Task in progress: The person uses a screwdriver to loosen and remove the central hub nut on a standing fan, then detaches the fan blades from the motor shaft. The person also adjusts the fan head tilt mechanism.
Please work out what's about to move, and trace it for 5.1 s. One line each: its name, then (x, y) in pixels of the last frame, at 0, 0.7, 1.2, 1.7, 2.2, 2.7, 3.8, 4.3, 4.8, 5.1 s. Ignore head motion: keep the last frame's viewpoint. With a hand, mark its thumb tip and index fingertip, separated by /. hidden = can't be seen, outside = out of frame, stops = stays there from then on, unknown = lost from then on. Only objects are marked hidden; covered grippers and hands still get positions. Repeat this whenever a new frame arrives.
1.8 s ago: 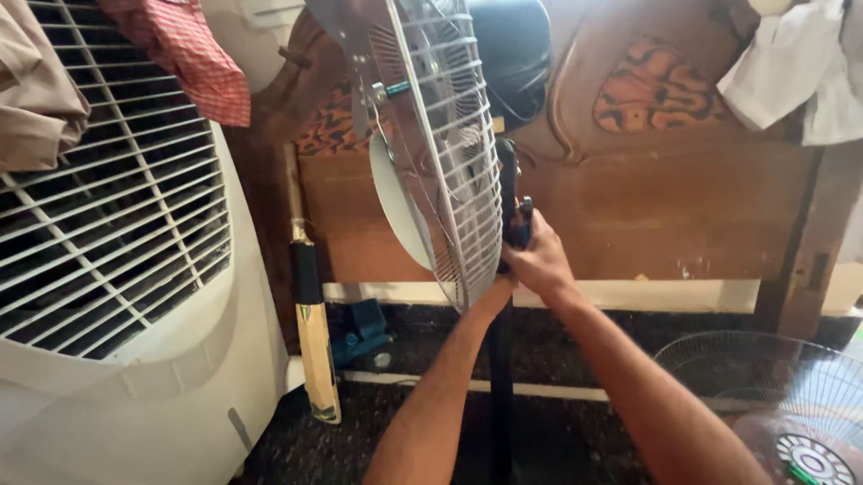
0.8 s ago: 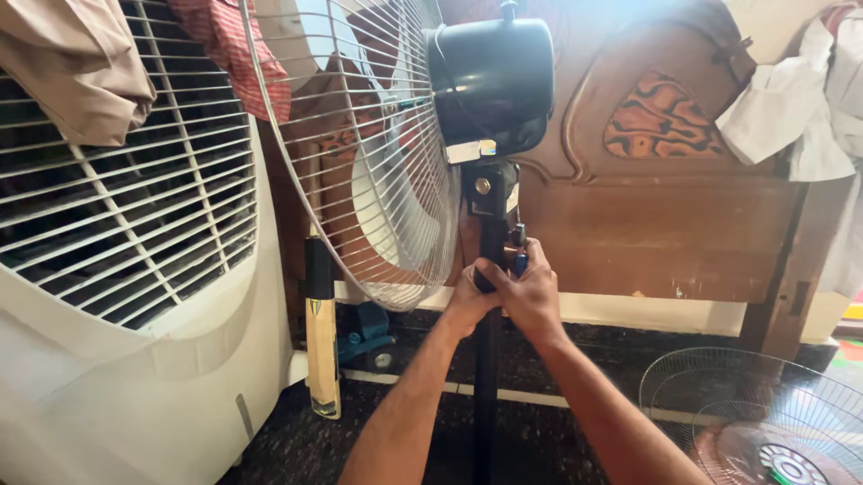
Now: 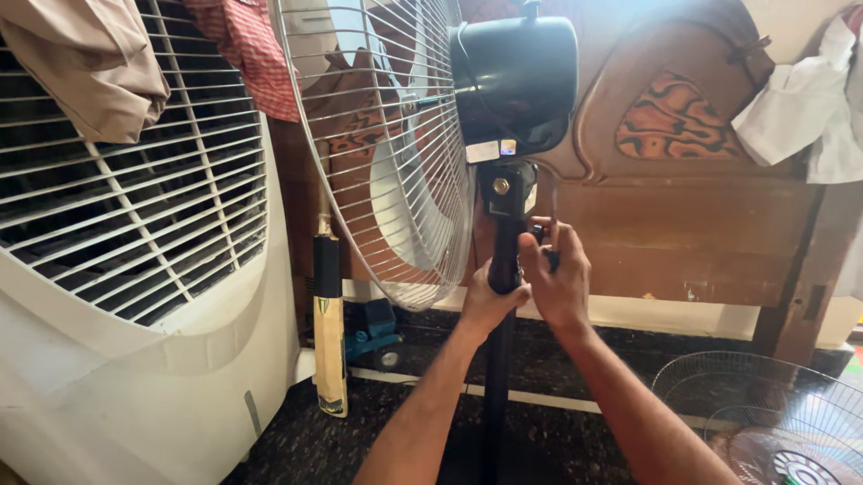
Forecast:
blue-handled screwdriver: (554, 232) (542, 225) (540, 217) (537, 224) (530, 227) (528, 224) (553, 233) (529, 254) (507, 272) (495, 283)
left hand: (531, 288)/(517, 273) (526, 255)/(514, 249) (526, 248)/(515, 245) (522, 251)/(510, 247) (525, 251)/(510, 252) (525, 250)/(508, 251) (522, 273)/(492, 246) (519, 274)/(483, 234) (518, 270)/(512, 257) (520, 269)/(514, 251)
right hand: (527, 238)/(541, 222) (530, 231)/(541, 221) (530, 230)/(544, 216) (525, 233)/(537, 218) (521, 235)/(535, 218) (520, 233)/(528, 217) (549, 252)/(541, 250) (490, 274)/(496, 264) stops

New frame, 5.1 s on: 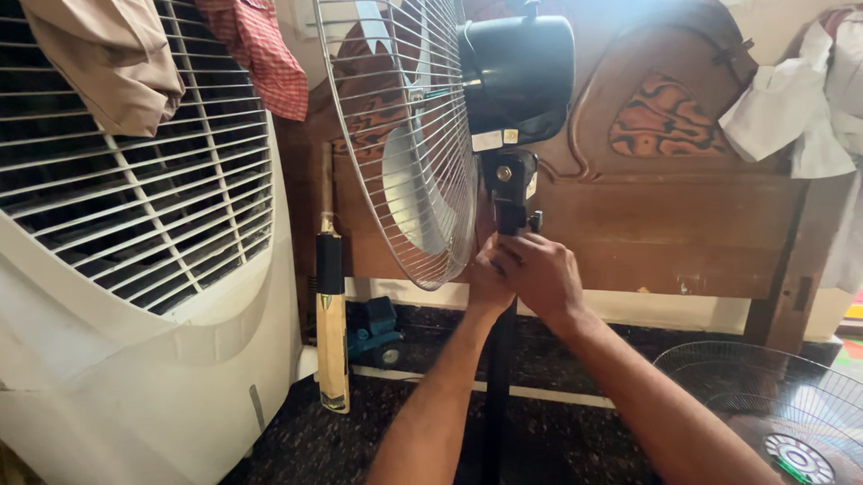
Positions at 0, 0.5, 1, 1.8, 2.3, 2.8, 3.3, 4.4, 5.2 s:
black standing fan with wire guard: (476, 135) (472, 136) (458, 131) (466, 134) stops
blue-handled screwdriver: (499, 264) (492, 250) (484, 242) (490, 241) (484, 252) stops
small black clamp knob: (535, 221) (534, 219) (520, 209) (525, 209) stops
left hand: (522, 253)/(515, 236) (519, 251)/(506, 236) (511, 243)/(495, 233) (513, 248)/(502, 237) stops
right hand: (499, 251)/(501, 242) (523, 210)/(531, 215) (512, 204)/(515, 203) (520, 203)/(519, 202) (519, 208)/(520, 206) (522, 212)/(527, 213) (521, 212)/(525, 205) (521, 218)/(531, 201) (521, 220)/(533, 202)

